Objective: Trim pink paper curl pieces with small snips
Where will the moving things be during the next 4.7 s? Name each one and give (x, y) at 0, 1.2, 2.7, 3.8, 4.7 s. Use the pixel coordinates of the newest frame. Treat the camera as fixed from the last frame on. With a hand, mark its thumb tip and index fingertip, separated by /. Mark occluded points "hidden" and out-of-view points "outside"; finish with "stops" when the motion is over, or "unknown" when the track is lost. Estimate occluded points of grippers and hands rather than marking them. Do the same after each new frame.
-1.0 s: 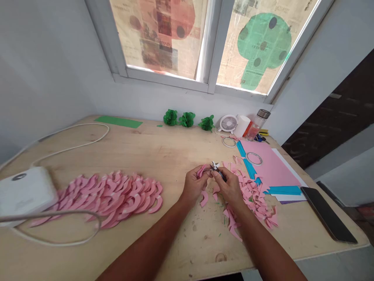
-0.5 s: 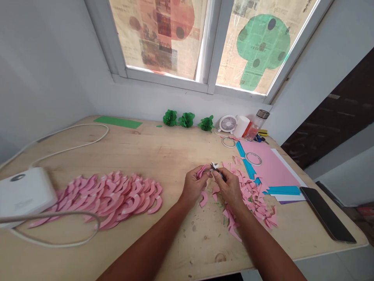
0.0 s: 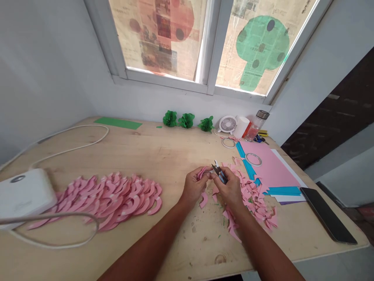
left hand: (212, 173)/(212, 168) (213, 175)/(213, 174) (212, 173)/(209, 177) (212, 175)/(208, 177) (211, 173)/(209, 173)

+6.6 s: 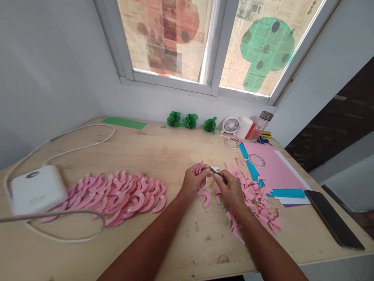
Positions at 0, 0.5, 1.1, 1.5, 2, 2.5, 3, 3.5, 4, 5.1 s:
small black snips: (219, 173) (225, 170) (226, 170) (226, 170) (229, 169) (228, 169) (237, 165) (236, 165) (226, 169) (234, 166)
pink paper curl piece: (199, 167) (200, 168) (208, 174) (208, 176) (205, 171) (204, 171) (211, 178) (216, 184) (211, 177) (217, 179)
thin white tape roll: (207, 171) (209, 170) (214, 173) (214, 174) (211, 174) (212, 174) (219, 176) (218, 181) (216, 187) (216, 187)
left hand: (213, 170)/(211, 170) (212, 170)/(211, 170) (218, 176)/(221, 173) (219, 177)/(221, 173) (216, 174)/(215, 171) (216, 175)/(214, 173) (219, 182)/(221, 179) (223, 188)/(229, 185) (220, 180)/(220, 171) (211, 168)/(212, 164)
right hand: (215, 175)/(214, 178) (220, 173)/(220, 175) (219, 174)/(219, 175) (218, 173)/(219, 177) (222, 171)/(224, 174) (223, 171)/(224, 175) (232, 166)/(231, 170) (230, 167)/(229, 171) (219, 174)/(219, 173) (225, 173)/(224, 167)

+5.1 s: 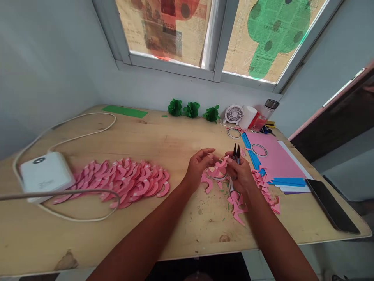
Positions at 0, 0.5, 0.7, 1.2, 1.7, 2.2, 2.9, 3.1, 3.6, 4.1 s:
small black snips: (237, 155) (235, 154) (235, 155) (231, 157) (226, 159) (225, 160) (222, 162) (222, 162) (222, 161) (228, 158)
pink paper curl piece: (220, 167) (224, 165) (223, 165) (218, 163) (216, 170) (210, 175) (210, 162) (209, 161) (213, 162) (217, 162)
left hand: (213, 156)/(215, 152) (224, 167)/(221, 156) (225, 170)/(223, 158) (219, 161)/(220, 162) (219, 164)/(221, 163) (220, 163)/(216, 167) (210, 157)/(206, 149) (211, 158)/(207, 149) (214, 161)/(211, 155) (213, 162)/(216, 160)
right hand: (227, 160)/(227, 156) (227, 161)/(226, 156) (226, 161)/(226, 157) (221, 163)/(222, 159) (219, 164)/(220, 156) (218, 165)/(218, 155) (217, 167)/(216, 158) (217, 167)/(215, 160) (216, 165)/(216, 164) (220, 162)/(221, 159)

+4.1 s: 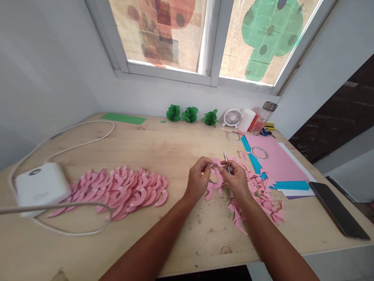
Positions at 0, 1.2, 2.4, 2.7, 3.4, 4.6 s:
small black snips: (227, 163) (218, 170) (219, 172) (218, 172) (229, 165) (225, 166)
pink paper curl piece: (216, 168) (207, 166) (210, 164) (207, 160) (214, 163) (217, 167)
left hand: (212, 168)/(214, 166) (211, 163)/(212, 163) (212, 164)/(211, 166) (208, 160)/(208, 162) (215, 167)/(215, 167) (219, 170)/(219, 170)
right hand: (219, 168)/(220, 164) (218, 175)/(215, 170) (221, 176)/(215, 171) (221, 177)/(215, 171) (221, 168)/(219, 168) (221, 171)/(220, 173)

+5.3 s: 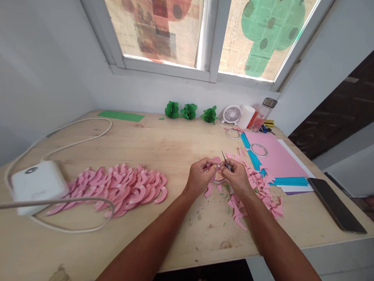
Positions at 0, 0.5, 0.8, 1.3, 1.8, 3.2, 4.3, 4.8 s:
left hand: (217, 167)/(219, 167) (216, 166)/(216, 166) (216, 169)/(217, 168) (217, 169)/(216, 166) (220, 170)/(218, 157) (218, 172)/(220, 159) (220, 170)/(216, 157) (221, 170)/(217, 157)

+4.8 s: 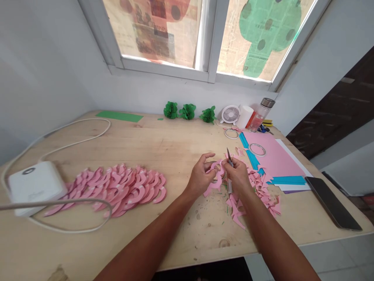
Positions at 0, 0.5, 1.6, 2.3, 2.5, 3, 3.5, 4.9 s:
small black snips: (230, 158) (231, 157) (233, 156) (231, 157) (232, 156) (223, 161) (223, 162) (220, 163)
pink paper curl piece: (216, 168) (215, 164) (220, 170) (220, 172) (219, 173) (210, 160) (211, 160) (213, 164)
left hand: (219, 170)/(215, 156) (216, 169)/(211, 155) (217, 174)/(223, 160) (217, 175)/(222, 161) (217, 175)/(221, 160) (211, 163)/(204, 149) (211, 163)/(204, 148) (214, 168)/(207, 148)
right hand: (223, 162)/(223, 165) (223, 160)/(222, 162) (224, 160)/(223, 159) (222, 162)/(224, 164) (223, 162)/(226, 164) (216, 166)/(218, 169) stops

